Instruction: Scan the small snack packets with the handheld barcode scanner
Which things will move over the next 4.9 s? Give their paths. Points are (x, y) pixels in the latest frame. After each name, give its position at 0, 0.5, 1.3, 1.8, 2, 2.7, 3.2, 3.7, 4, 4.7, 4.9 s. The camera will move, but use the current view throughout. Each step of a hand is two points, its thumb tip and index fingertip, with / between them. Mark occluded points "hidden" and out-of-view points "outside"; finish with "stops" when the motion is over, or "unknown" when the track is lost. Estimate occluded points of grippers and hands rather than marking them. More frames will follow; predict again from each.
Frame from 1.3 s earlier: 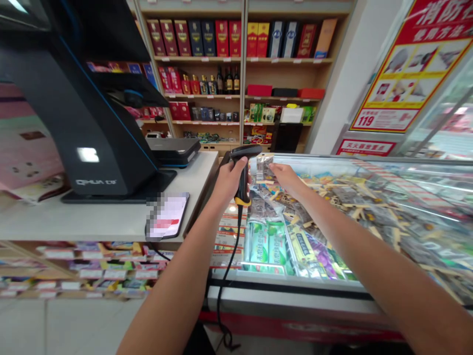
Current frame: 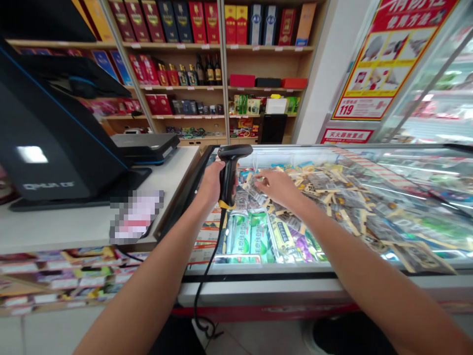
black and yellow barcode scanner: (230, 172) (254, 173) (285, 195) (285, 197) (285, 197) (295, 183) (288, 187) (283, 191) (285, 193) stops
small tan-edged clear snack packet: (255, 185) (251, 186) (244, 187) (242, 186) (244, 185) (221, 188) (217, 193) stops
small tan-edged clear snack packet: hidden hidden hidden hidden hidden (269, 189) (269, 189) (267, 195) (249, 182) (226, 173) (211, 182)
left hand: (225, 160)/(234, 172) (257, 183)/(247, 181) (253, 196)/(244, 181) (251, 195)/(245, 178) (252, 195)/(245, 178) (240, 186)/(233, 177) (274, 201)/(266, 190) (281, 207)/(268, 192) (258, 190)/(251, 179) (225, 176)/(219, 165) (217, 182)/(208, 174)
right hand: (257, 184)/(254, 181) (248, 172)/(245, 178) (269, 193)/(281, 204) (269, 195)/(281, 205) (269, 194)/(281, 205) (284, 172)/(284, 181) (277, 181)/(270, 186) (273, 187)/(270, 190) (269, 194)/(276, 198) (266, 197)/(280, 201) (269, 192)/(280, 197)

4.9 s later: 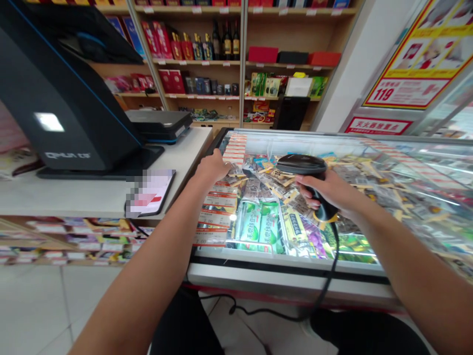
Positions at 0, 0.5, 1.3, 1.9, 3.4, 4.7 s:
black and yellow barcode scanner: (312, 181) (317, 178) (316, 178) (319, 179) (324, 176) (319, 185)
small tan-edged clear snack packet: hidden (281, 181) (280, 180) (267, 159) (236, 163) (239, 159)
left hand: (230, 165)/(221, 156) (223, 184)/(236, 168) (259, 186)/(273, 180) (253, 160)/(252, 157) (229, 160)/(230, 161) (255, 185)/(253, 184)
right hand: (291, 180)/(302, 186) (295, 175)/(305, 182) (294, 177)/(303, 182) (301, 170)/(305, 181) (310, 163)/(309, 174) (301, 189)/(317, 193)

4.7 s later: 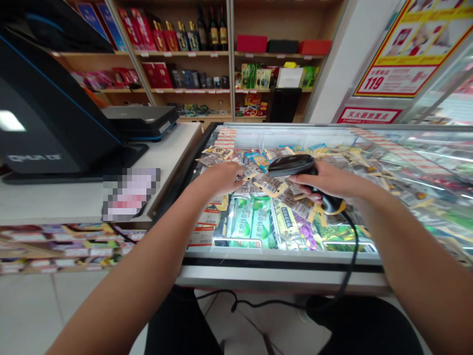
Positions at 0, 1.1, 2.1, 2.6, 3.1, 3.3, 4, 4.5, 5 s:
black and yellow barcode scanner: (305, 177) (309, 183) (308, 174) (300, 179) (303, 171) (298, 177) (305, 180) (309, 171) (321, 166)
small tan-edged clear snack packet: (250, 176) (258, 183) (270, 181) (252, 172) (229, 160) hidden hidden hidden hidden
left hand: (242, 181)/(241, 179) (254, 190)/(258, 178) (267, 186)/(262, 172) (252, 177)/(248, 162) (229, 165)/(224, 150) (250, 177)/(251, 176) (286, 222)/(279, 188) (262, 189)/(258, 177) (253, 192)/(244, 182)
right hand: (287, 182)/(303, 186) (298, 197)/(312, 196) (289, 179)/(296, 185) (281, 187)/(290, 190) (284, 178)/(292, 182) (279, 183)/(283, 183) (286, 168)/(294, 182) (292, 162)/(293, 170) (303, 159)/(304, 165)

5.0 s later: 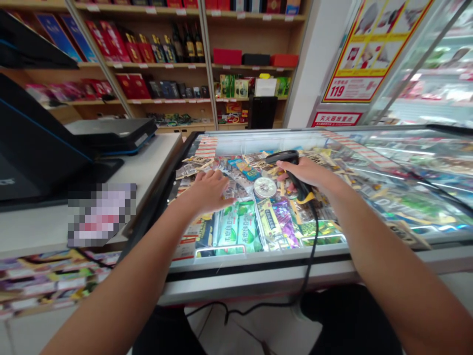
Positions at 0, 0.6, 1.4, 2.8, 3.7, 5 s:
black and yellow barcode scanner: (293, 171) (304, 164) (293, 180) (291, 170) (299, 161) (282, 184)
small tan-edged clear snack packet: hidden (268, 162) (251, 176) (250, 160) (236, 177) hidden
left hand: (234, 200)/(226, 191) (266, 171)/(267, 167) (249, 194)/(253, 183) (251, 173)/(249, 169) (243, 179)/(231, 173) (274, 214)/(247, 189)
right hand: (276, 165)/(279, 170) (290, 163)/(296, 176) (274, 179)/(289, 185) (276, 165)/(281, 173) (288, 145)/(289, 159) (264, 183)/(274, 189)

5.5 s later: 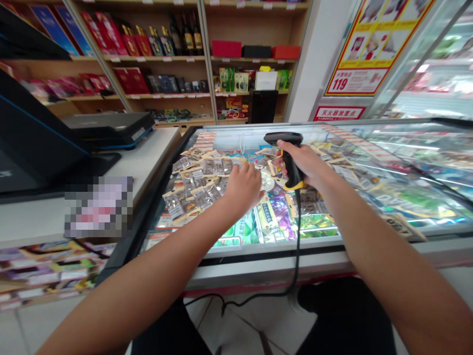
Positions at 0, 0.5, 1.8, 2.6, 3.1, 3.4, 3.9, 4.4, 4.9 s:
black and yellow barcode scanner: (289, 157) (286, 165) (278, 173) (295, 152) (281, 168) (275, 169) (272, 172) (283, 159) (300, 145)
small tan-edged clear snack packet: hidden hidden hidden (263, 171) (235, 165) (235, 166) (235, 167) (232, 162) hidden
left hand: (267, 190)/(255, 176) (276, 195)/(267, 177) (280, 212)/(249, 187) (273, 199)/(262, 182) (234, 178)/(228, 166) (260, 204)/(247, 179) (263, 205)/(247, 184) (252, 194)/(240, 175) (289, 169)/(283, 151)
right hand: (275, 143)/(276, 154) (269, 157)/(278, 163) (262, 165)/(271, 175) (282, 137)/(284, 151) (264, 160)/(271, 169) (259, 160)/(266, 170) (255, 166)/(266, 175) (268, 145)/(271, 157) (290, 128)/(290, 139)

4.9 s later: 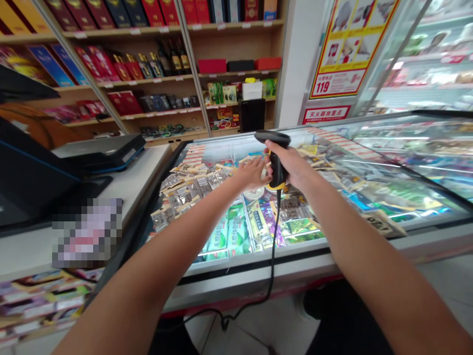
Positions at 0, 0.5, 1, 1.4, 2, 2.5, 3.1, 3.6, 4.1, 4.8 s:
black and yellow barcode scanner: (275, 157) (270, 175) (269, 178) (270, 170) (270, 170) (293, 144) (295, 140) (295, 137) (254, 176) (254, 176)
small tan-edged clear snack packet: (255, 165) (242, 180) (239, 182) (227, 179) (224, 185) (218, 192) stops
small tan-edged clear snack packet: hidden hidden hidden hidden hidden (295, 209) (287, 212) (282, 206) (197, 153) (200, 154)
left hand: (273, 177)/(266, 160) (253, 194)/(245, 176) (253, 195)/(244, 177) (242, 190)/(239, 174) (237, 199)/(232, 180) (215, 209)/(216, 192) (278, 215)/(275, 206) (281, 217)/(276, 206) (207, 160)/(207, 152) (205, 159)/(208, 153)
right hand: (264, 142)/(266, 152) (249, 171)/(264, 179) (248, 172)/(263, 179) (252, 163)/(264, 173) (252, 163)/(263, 172) (286, 122)/(286, 140) (294, 118)/(286, 139) (301, 128)/(292, 143) (241, 177)/(250, 180) (240, 179)/(252, 183)

